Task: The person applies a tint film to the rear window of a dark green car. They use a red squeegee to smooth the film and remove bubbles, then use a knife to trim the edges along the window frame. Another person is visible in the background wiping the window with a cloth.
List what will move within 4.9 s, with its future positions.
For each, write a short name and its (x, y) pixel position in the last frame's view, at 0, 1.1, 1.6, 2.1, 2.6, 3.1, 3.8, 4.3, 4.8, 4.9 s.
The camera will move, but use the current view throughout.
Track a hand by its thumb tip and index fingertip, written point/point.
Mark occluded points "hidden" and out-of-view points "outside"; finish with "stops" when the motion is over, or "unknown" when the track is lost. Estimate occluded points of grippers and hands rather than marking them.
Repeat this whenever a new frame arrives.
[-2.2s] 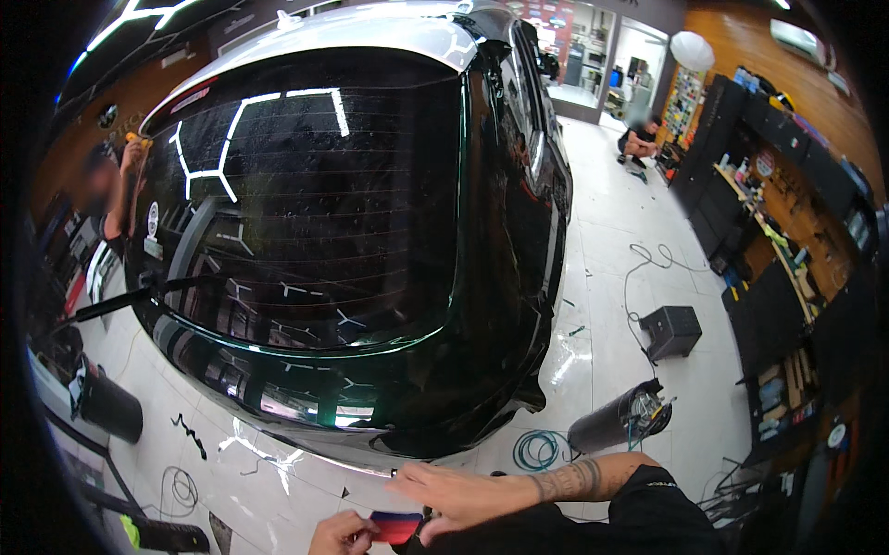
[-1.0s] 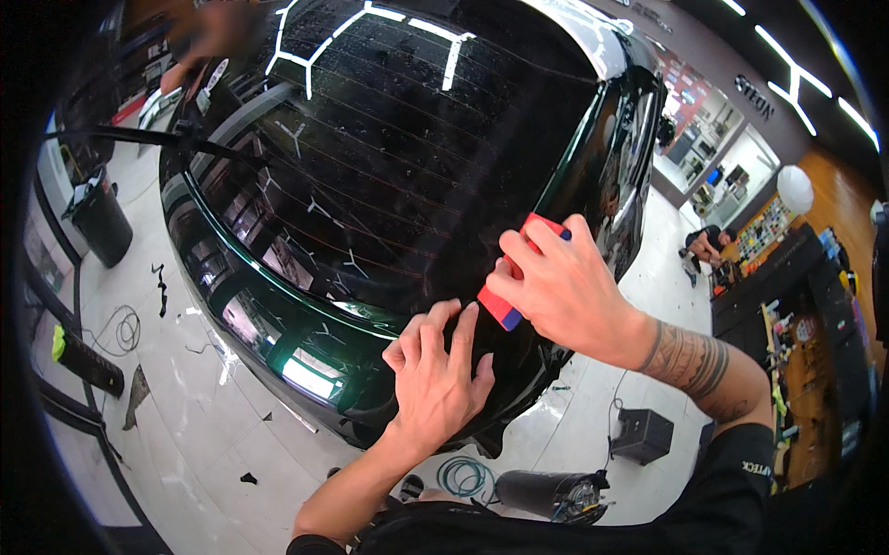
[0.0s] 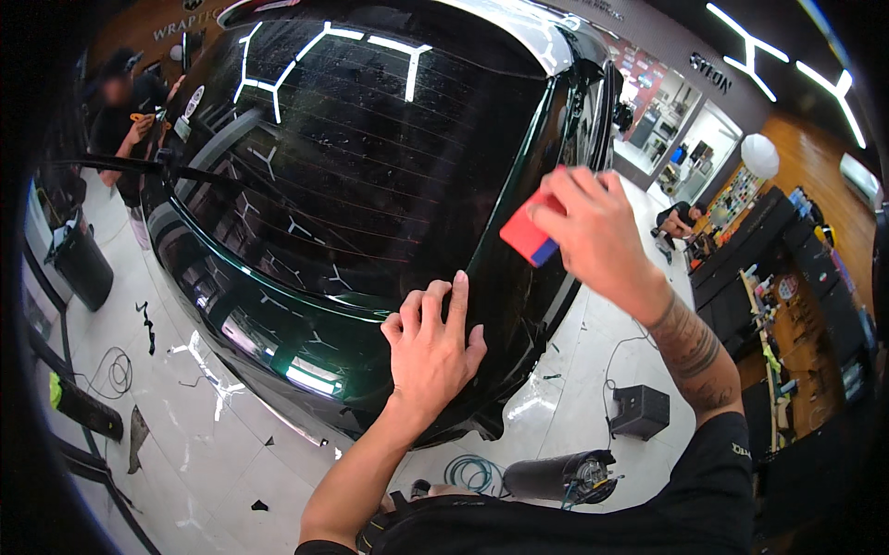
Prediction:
red and blue squeegee: (539, 222) (518, 216) (523, 197) (531, 202) (534, 225) (531, 243) (542, 182) (566, 169) (581, 128) (578, 124)
left hand: (471, 334)/(461, 280) (509, 267)/(496, 223) (498, 254)/(500, 215) (312, 221)/(314, 180) (272, 232)/(270, 191) (273, 228)/(272, 185) (276, 232)/(276, 188) (276, 239)/(276, 195) stops
right hand: (544, 232)/(539, 227) (518, 220)/(518, 215) (508, 180)/(522, 195) (523, 180)/(541, 191) (530, 198)/(544, 206) (529, 210)/(544, 213) (542, 159)/(559, 169) (552, 138)/(578, 155) (578, 107)/(593, 121) (580, 105)/(594, 114)

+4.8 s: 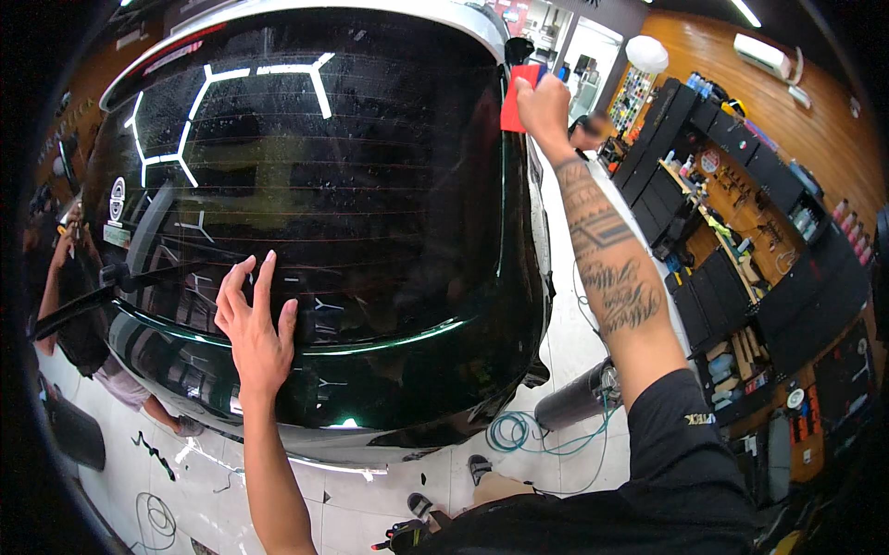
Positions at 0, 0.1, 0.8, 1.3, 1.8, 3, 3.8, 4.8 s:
red and blue squeegee: (521, 99) (514, 95) (514, 93) (519, 91) (519, 87) (515, 210) (420, 95) (405, 89)
left hand: (284, 304)/(267, 257) (283, 311)/(265, 262) (283, 307)/(264, 260) (281, 305)/(263, 257) (282, 317)/(265, 267) (325, 311)/(304, 267) (451, 79)/(426, 73) (438, 71)/(410, 67)
right hand: (515, 81)/(529, 90) (514, 78)/(524, 82) (511, 75)/(521, 80) (515, 73)/(527, 81) (504, 74)/(519, 78) (508, 197)/(519, 194) (691, 427)/(685, 421) (567, 198)/(549, 180)

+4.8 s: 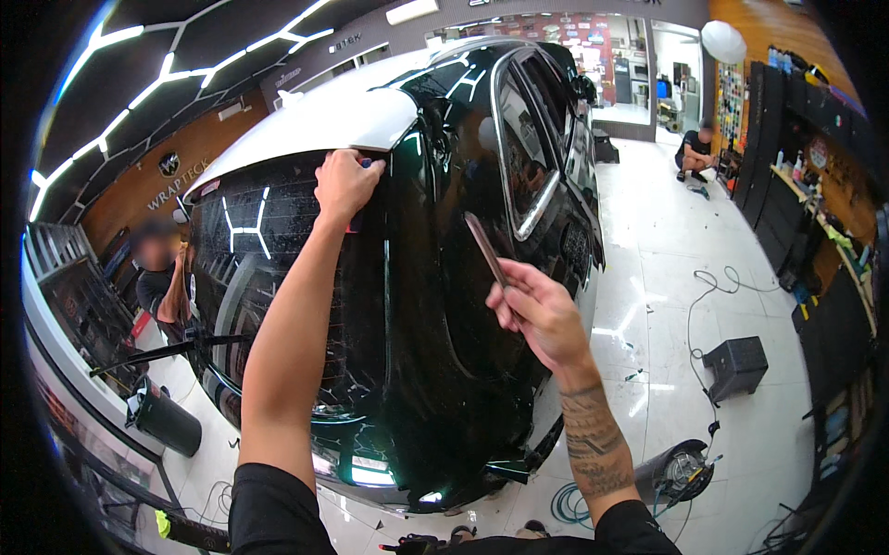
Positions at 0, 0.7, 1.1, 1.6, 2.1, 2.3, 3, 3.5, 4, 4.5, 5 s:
red and blue squeegee: (357, 191) (368, 204) (373, 203) (372, 202) (366, 204) (366, 204) (367, 203) (343, 202) (329, 205) (322, 203) (305, 174)
slim metal utility knife: (490, 258) (425, 184) (416, 192) (409, 192) (404, 198) (405, 198) (406, 217) (439, 228) (432, 242) (463, 239) (463, 241)
left hand: (380, 165)/(362, 167) (391, 167)/(372, 167) (393, 166)/(376, 166) (397, 164)/(374, 166) (391, 166)/(375, 165) (392, 166)/(374, 165) (391, 166)/(374, 163) (394, 163)/(381, 161) (374, 171)/(368, 165) (373, 167)/(368, 163) (363, 165)/(358, 160)
right hand: (509, 287)/(496, 263) (427, 203)/(430, 208) (413, 203)/(421, 208) (405, 201)/(413, 206) (402, 209)/(409, 214) (402, 211)/(410, 220) (401, 225)/(409, 234) (431, 255)/(434, 253) (426, 269)/(425, 267) (460, 270)/(455, 264) (462, 271)/(454, 266)

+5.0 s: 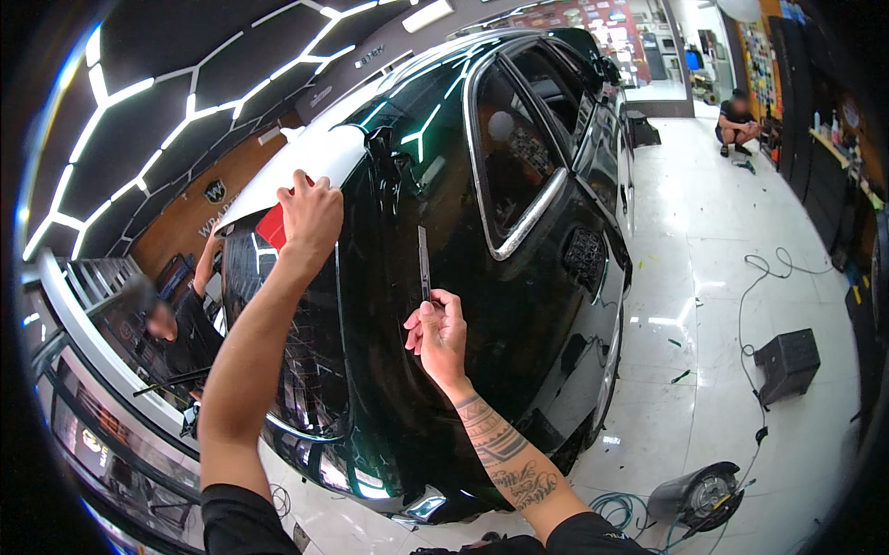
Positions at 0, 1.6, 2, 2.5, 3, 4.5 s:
red and blue squeegee: (278, 226) (279, 236) (264, 239) (297, 217) (273, 246) (319, 263)
slim metal utility knife: (425, 272) (426, 277) (423, 275) (442, 265) (415, 275) (419, 276)
left hand: (328, 208)/(325, 203) (323, 209)/(320, 202) (326, 215)/(322, 208) (346, 197)/(341, 199) (325, 218)/(317, 212) (323, 207)/(316, 210)
right hand: (422, 304)/(421, 297) (421, 308)/(423, 302) (425, 305)/(425, 297) (441, 298)/(441, 290) (415, 307)/(420, 296) (416, 305)/(419, 296)

